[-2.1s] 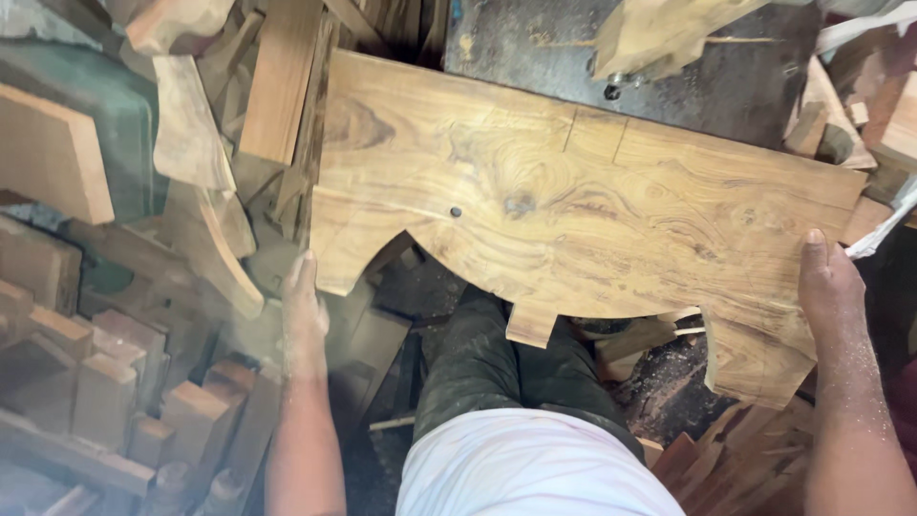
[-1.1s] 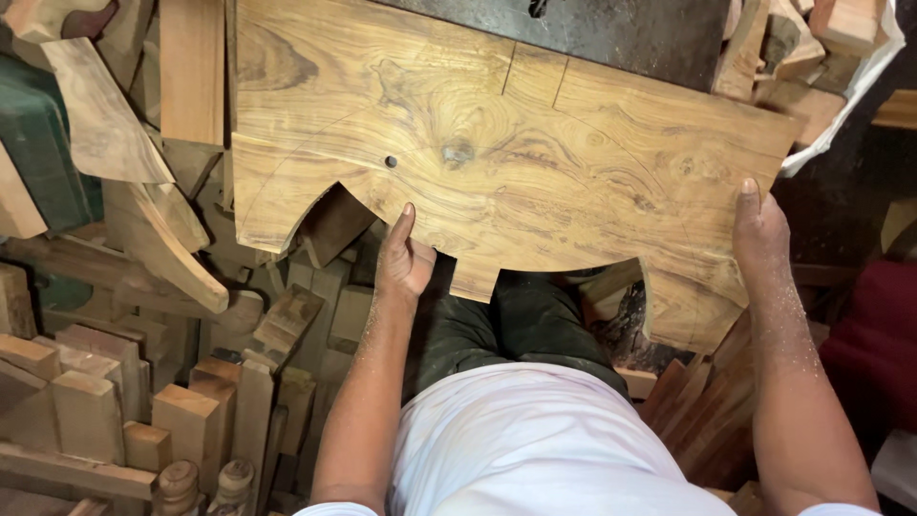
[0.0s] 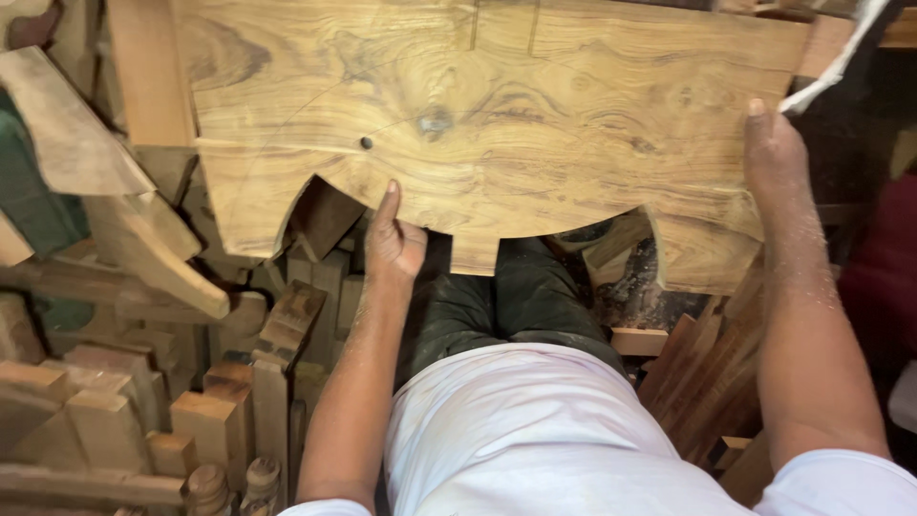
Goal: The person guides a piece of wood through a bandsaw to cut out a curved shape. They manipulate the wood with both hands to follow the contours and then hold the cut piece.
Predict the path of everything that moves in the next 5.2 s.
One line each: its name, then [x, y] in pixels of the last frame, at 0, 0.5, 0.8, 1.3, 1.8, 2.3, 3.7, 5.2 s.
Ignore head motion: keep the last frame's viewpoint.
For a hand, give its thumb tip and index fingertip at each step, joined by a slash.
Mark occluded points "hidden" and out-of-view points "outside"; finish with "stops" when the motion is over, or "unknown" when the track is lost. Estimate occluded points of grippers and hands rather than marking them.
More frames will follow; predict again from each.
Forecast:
wooden board with curved cutouts: [476, 126] [473, 127] [477, 125] [468, 127] [461, 132] [461, 126] [451, 126] [214, 66]
left hand: [392, 185]/[395, 173] [390, 187]/[394, 174] [391, 187]/[395, 177] [380, 186]/[386, 174] [378, 186]/[387, 172] [378, 177]/[388, 166] [351, 192]/[362, 170] [95, 100]/[109, 92]
right hand: [754, 99]/[745, 104] [752, 90]/[744, 96] [759, 92]/[750, 102] [767, 97]/[765, 97] [806, 147]/[802, 153] [786, 133]/[798, 128] [704, 64]/[715, 43] [464, 72]/[479, 62]

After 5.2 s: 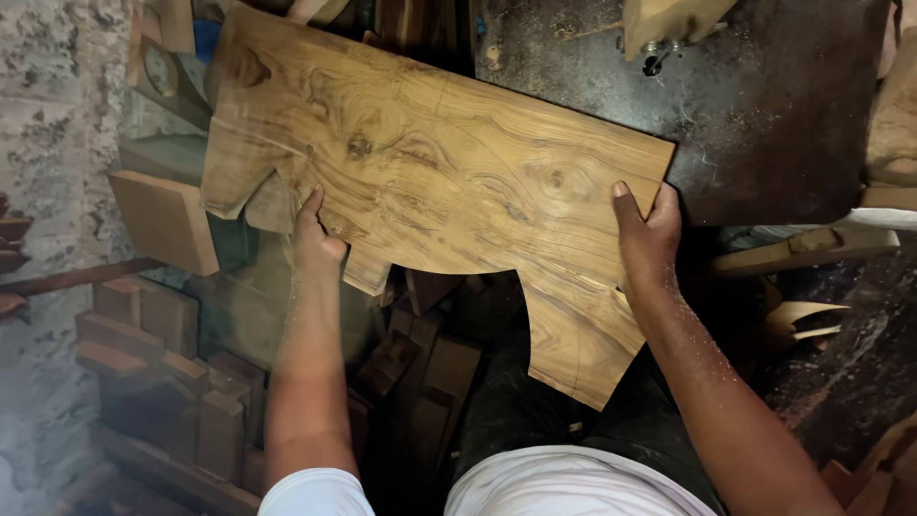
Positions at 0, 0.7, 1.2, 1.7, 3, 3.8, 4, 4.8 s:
wooden board with curved cutouts: [408, 169] [377, 135] [380, 128] [370, 117] [354, 137] [399, 201] [412, 228] [419, 311]
left hand: [319, 187]/[327, 181] [309, 156]/[318, 162] [324, 176]/[314, 176] [376, 272]/[365, 276] [334, 201]/[352, 183] [336, 257]/[339, 241] [332, 282]/[333, 266] [338, 322]/[358, 326]
right hand: [619, 187]/[633, 179] [544, 159]/[559, 151] [542, 161]/[555, 157] [529, 165]/[536, 147] [511, 125]/[518, 108] [541, 307]/[538, 273] [517, 203]/[522, 162] [464, 150]/[497, 61]

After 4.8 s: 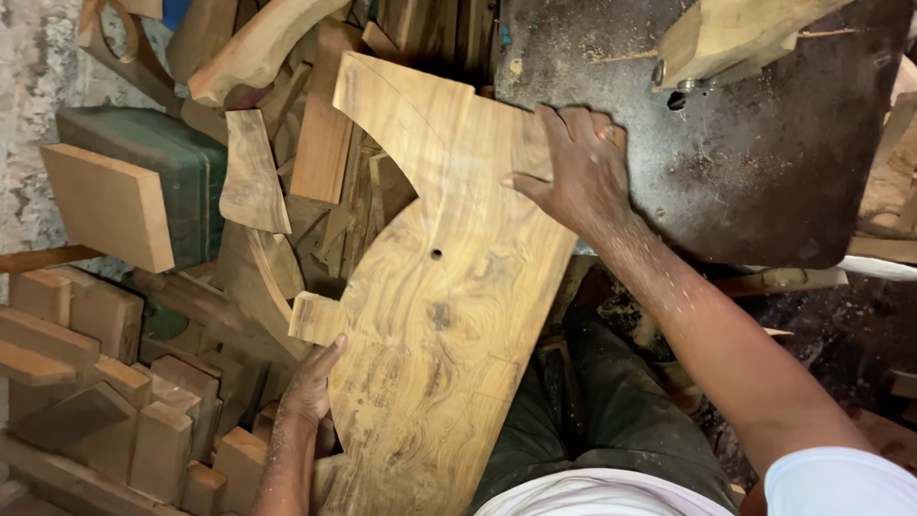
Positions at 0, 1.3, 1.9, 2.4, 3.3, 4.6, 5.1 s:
wooden board with curved cutouts: [437, 337] [499, 395] [498, 385] [508, 382] [503, 391] [473, 375] [459, 370]
left hand: [344, 339]/[357, 341] [402, 351]/[393, 350] [373, 383]/[377, 381] [376, 386]/[380, 383] [377, 385]/[384, 385] [362, 396]/[372, 397] [359, 402]/[367, 405]
right hand: [507, 189]/[548, 111] [539, 253]/[531, 218] [564, 246]/[561, 214] [657, 281]/[677, 244] [685, 312]/[734, 278] [587, 354]/[575, 336] [570, 340]/[557, 328]

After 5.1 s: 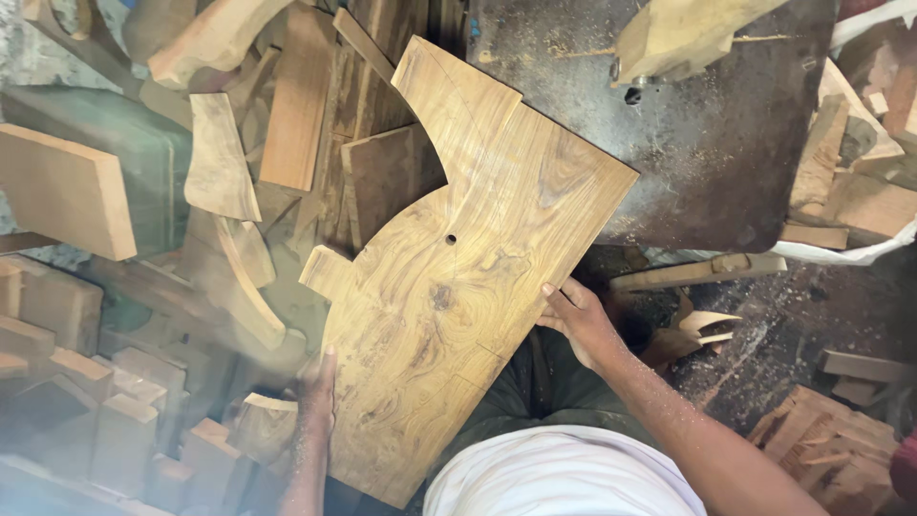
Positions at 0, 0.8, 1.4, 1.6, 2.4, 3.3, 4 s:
wooden board with curved cutouts: [436, 310] [278, 137] outside [232, 17] [235, 45] stops
left hand: [330, 350]/[338, 355] [239, 246]/[260, 241] [205, 108]/[221, 106] [200, 111]/[214, 110] [422, 43]/[432, 36] [473, 51]/[481, 46] [384, 264]/[386, 261]
right hand: [546, 284]/[532, 275] [348, 114]/[348, 92] [329, 59]/[329, 52] [403, 154]/[393, 149] [552, 208]/[554, 192] [571, 228]/[573, 212] [552, 289]/[547, 286]

